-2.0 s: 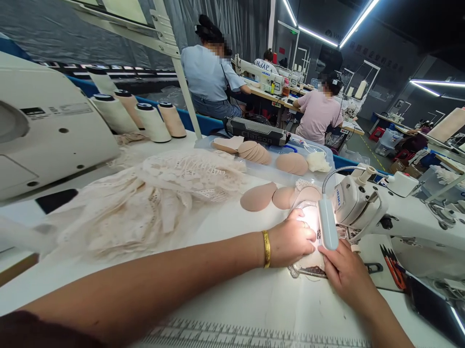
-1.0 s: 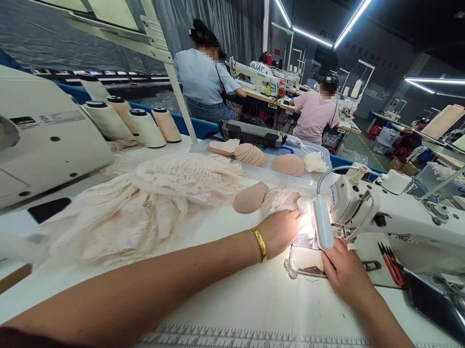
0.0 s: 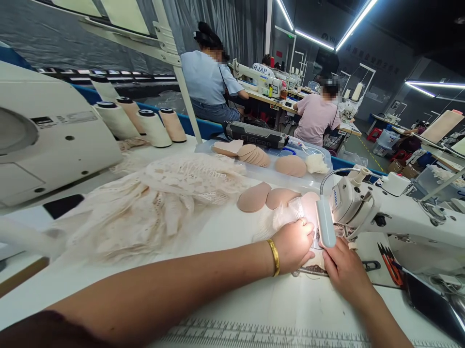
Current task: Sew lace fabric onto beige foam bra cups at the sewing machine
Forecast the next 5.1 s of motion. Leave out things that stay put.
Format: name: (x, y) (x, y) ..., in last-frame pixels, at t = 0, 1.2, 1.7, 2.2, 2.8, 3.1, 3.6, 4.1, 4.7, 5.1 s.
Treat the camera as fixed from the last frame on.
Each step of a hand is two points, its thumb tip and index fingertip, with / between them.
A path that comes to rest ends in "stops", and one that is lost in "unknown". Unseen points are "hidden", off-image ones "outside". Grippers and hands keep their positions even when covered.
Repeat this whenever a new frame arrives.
black thread snips: (371, 265) (371, 265) (371, 265) (371, 265) (354, 265) (301, 280) (359, 276) (375, 272) stops
cream lace piece: hidden hidden (272, 313) (288, 330) (245, 323) (247, 329) (280, 268) (288, 288) (269, 307) (254, 318)
cream lace piece: hidden hidden (236, 276) (243, 298) outside outside outside outside stops

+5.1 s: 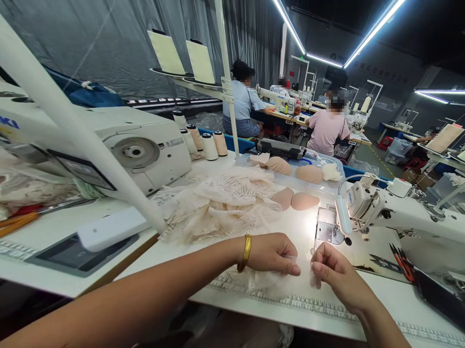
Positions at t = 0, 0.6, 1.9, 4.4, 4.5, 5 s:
cream lace piece: (292, 277) (298, 260) (319, 248) (307, 203) (306, 203) (305, 253)
beige foam bra cup: (304, 201) (307, 199) (324, 238) (322, 211) (321, 210) (305, 253)
left hand: (306, 271)/(282, 269) (305, 199)/(308, 201) (316, 243)/(313, 249) (322, 221)/(324, 224) (318, 222)/(321, 226) (308, 243)/(306, 240)
right hand: (311, 259)/(318, 264) (318, 242)/(320, 238) (333, 249)/(320, 249) (342, 243)/(335, 244) (336, 243)/(333, 242) (316, 274)/(314, 261)

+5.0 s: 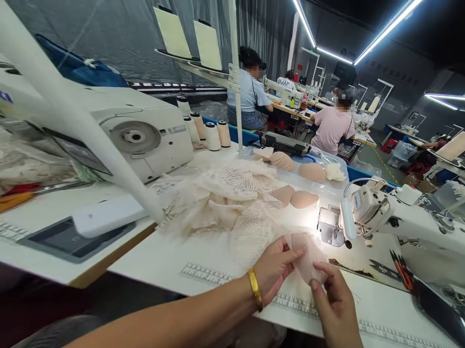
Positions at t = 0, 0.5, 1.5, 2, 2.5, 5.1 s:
cream lace piece: (305, 255) (308, 259) (323, 285) (331, 280) (330, 280) (333, 248)
beige foam bra cup: (308, 258) (311, 261) (327, 264) (333, 260) (332, 259) (332, 244)
left hand: (310, 246)/(307, 242) (310, 241)/(313, 238) (302, 267)/(309, 278) (311, 261)/(320, 271) (311, 261)/(321, 269) (319, 255)/(325, 250)
right hand: (316, 279)/(314, 264) (324, 267)/(335, 243) (338, 255)/(330, 258) (348, 251)/(334, 249) (348, 251)/(334, 248) (348, 258)/(342, 257)

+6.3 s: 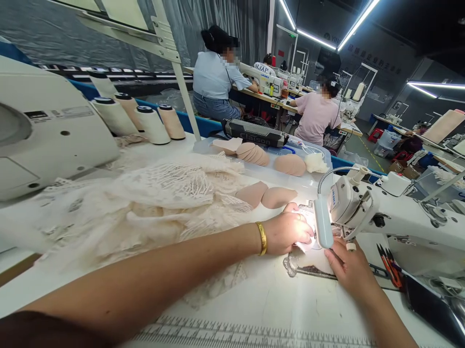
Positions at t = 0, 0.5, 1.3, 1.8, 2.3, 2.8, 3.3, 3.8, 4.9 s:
cream lace piece: (310, 251) (313, 253) (312, 250) (308, 234) (309, 216) stops
cream lace piece: (217, 276) (217, 276) (217, 276) (217, 276) (217, 276) (217, 276) (255, 289) (247, 310) (254, 302)
beige foam bra cup: (310, 246) (313, 248) (312, 245) (308, 231) (309, 213) stops
beige foam bra cup: hidden hidden hidden hidden hidden (242, 200) (242, 200) (242, 200) (255, 189)
left hand: (293, 241)/(305, 248) (295, 242)/(306, 248) (299, 246)/(304, 247) (300, 253)/(295, 260) unknown
right hand: (329, 251)/(322, 244) (333, 248)/(329, 251) (331, 251)/(329, 245) (323, 262)/(315, 264) (324, 251)/(317, 246) (316, 270)/(309, 262) (285, 300)/(281, 270) (281, 275)/(281, 283) (295, 251)/(288, 260)

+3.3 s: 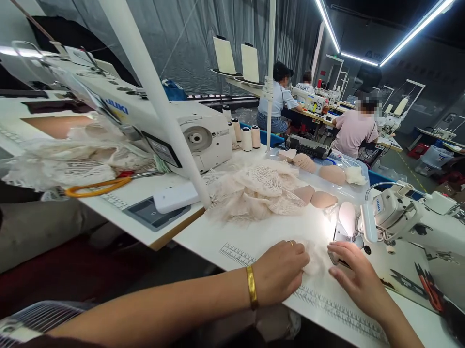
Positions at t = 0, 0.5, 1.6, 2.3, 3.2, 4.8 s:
cream lace piece: (309, 259) (308, 268) (308, 268) (325, 263) (327, 223) (328, 209)
beige foam bra cup: (304, 194) (304, 194) (312, 188) (333, 244) (341, 248) (340, 230)
left hand: (300, 275)/(299, 275) (324, 244)/(310, 240) (316, 193)/(314, 186) (324, 250)/(325, 244) (334, 249)/(329, 250) (341, 242)/(346, 242)
right hand: (332, 271)/(328, 250) (333, 250)/(329, 259) (341, 239)/(332, 247) (347, 258)/(338, 251) (357, 259)/(344, 253) (359, 251)/(351, 251)

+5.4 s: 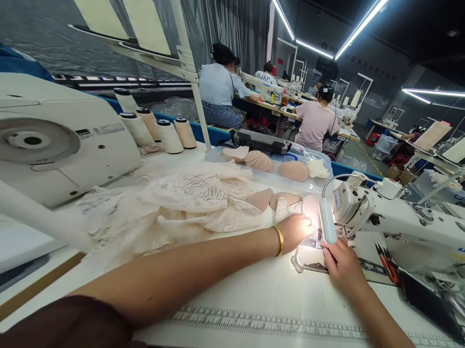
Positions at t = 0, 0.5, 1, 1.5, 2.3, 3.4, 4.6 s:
cream lace piece: (289, 210) (275, 241) (280, 277) (282, 280) (288, 273) (307, 284) (316, 270)
beige foam bra cup: (305, 228) (292, 251) (286, 284) (284, 286) (292, 276) (313, 259) (317, 254)
left hand: (302, 236)/(306, 238) (250, 251)/(259, 237) (282, 258)/(284, 255) (285, 248)/(285, 254) (294, 250)/(294, 250) (300, 276)/(300, 282) (304, 256)/(301, 260)
right hand: (327, 249)/(320, 251) (306, 255)/(314, 235) (301, 287)/(317, 253) (309, 278)/(315, 253) (314, 271)/(318, 250) (331, 255)/(317, 254) (333, 253)/(318, 250)

